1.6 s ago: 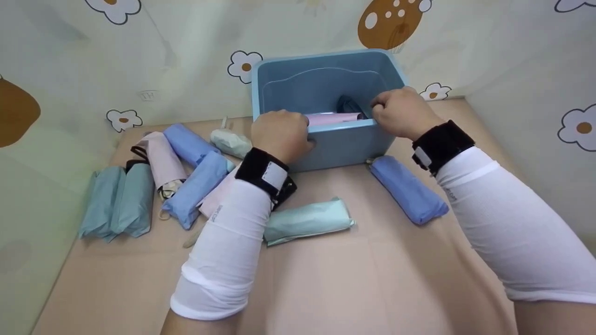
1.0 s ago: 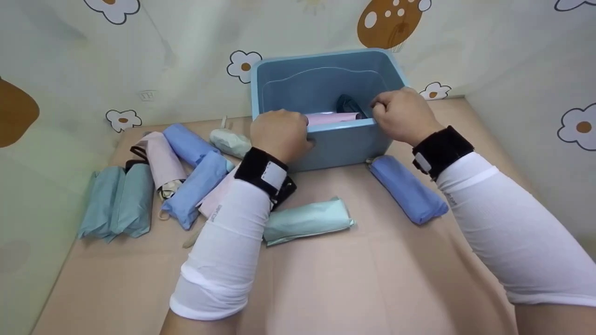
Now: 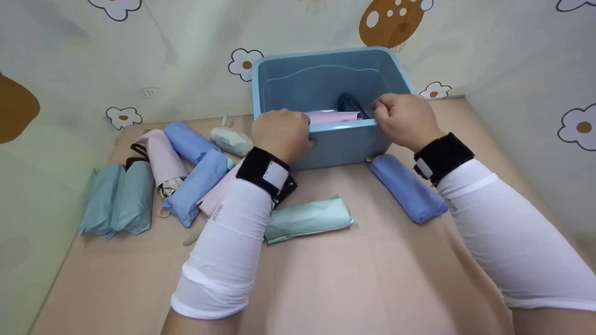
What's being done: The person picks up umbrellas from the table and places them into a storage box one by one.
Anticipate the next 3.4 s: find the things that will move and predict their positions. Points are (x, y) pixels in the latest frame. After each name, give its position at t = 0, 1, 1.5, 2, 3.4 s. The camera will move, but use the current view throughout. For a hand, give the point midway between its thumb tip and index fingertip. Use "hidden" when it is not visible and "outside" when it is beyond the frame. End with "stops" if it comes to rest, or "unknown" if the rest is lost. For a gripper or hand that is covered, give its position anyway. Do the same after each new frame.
mint green folded umbrella: (308, 219) (308, 219) (308, 219) (308, 221) (372, 66)
right hand: (374, 111) (345, 173) (330, 199) (318, 219) (388, 74)

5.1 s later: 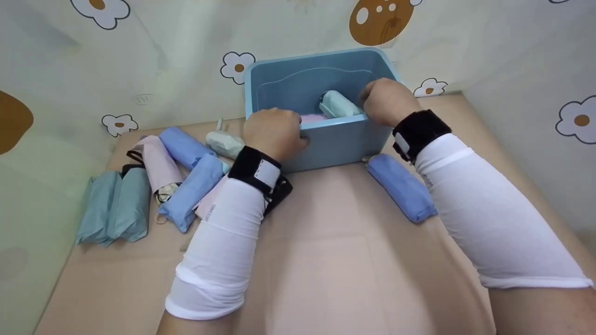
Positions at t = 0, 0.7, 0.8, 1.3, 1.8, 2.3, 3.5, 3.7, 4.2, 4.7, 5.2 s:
blue folded umbrella: (402, 188) (402, 188) (402, 188) (402, 188) (400, 187) (396, 186) (388, 183) (386, 172) (387, 153) (391, 135) (377, 92)
right hand: (362, 103) (363, 99) (364, 100) (386, 121) (385, 169) (390, 183) (395, 187) (393, 178) (394, 161) (398, 145) (386, 104)

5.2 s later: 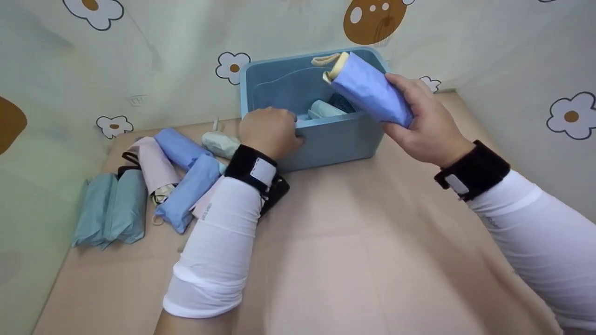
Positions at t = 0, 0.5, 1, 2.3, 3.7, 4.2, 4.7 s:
blue folded umbrella: (371, 89) (344, 75) (339, 83) (339, 103) stops
right hand: (380, 102) (353, 85) (348, 88) (347, 99) stops

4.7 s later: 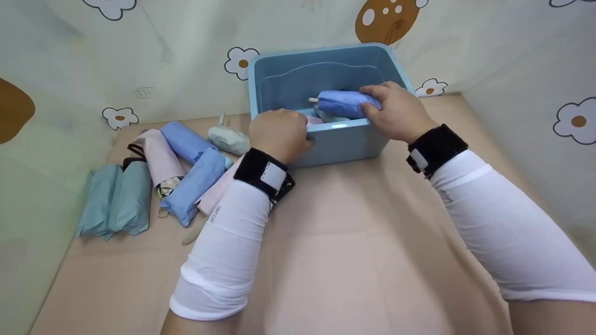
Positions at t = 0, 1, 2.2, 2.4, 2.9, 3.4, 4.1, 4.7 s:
blue folded umbrella: (349, 103) (357, 97) stops
left hand: (299, 140) (297, 140) (297, 138) (297, 138) (299, 133) (301, 132) (293, 129) (276, 138)
right hand: (357, 100) (359, 102) (370, 117) (370, 116) (373, 115) stops

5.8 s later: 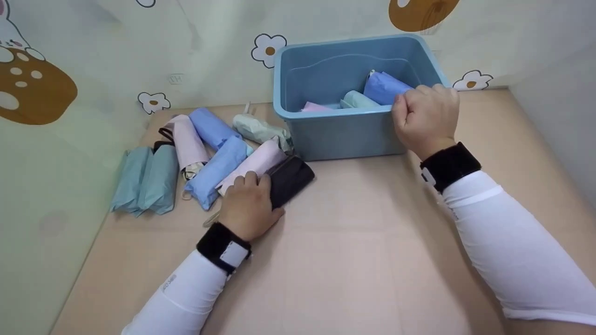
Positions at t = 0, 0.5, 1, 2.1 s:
black folded umbrella: (283, 184) (289, 183) (318, 53) (343, 77)
left hand: (269, 199) (269, 194) (292, 69) (314, 88)

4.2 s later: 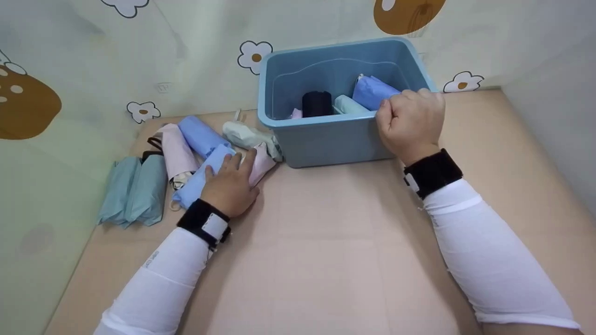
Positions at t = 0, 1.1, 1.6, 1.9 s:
left hand: (253, 171) (255, 179) (269, 176) (269, 167)

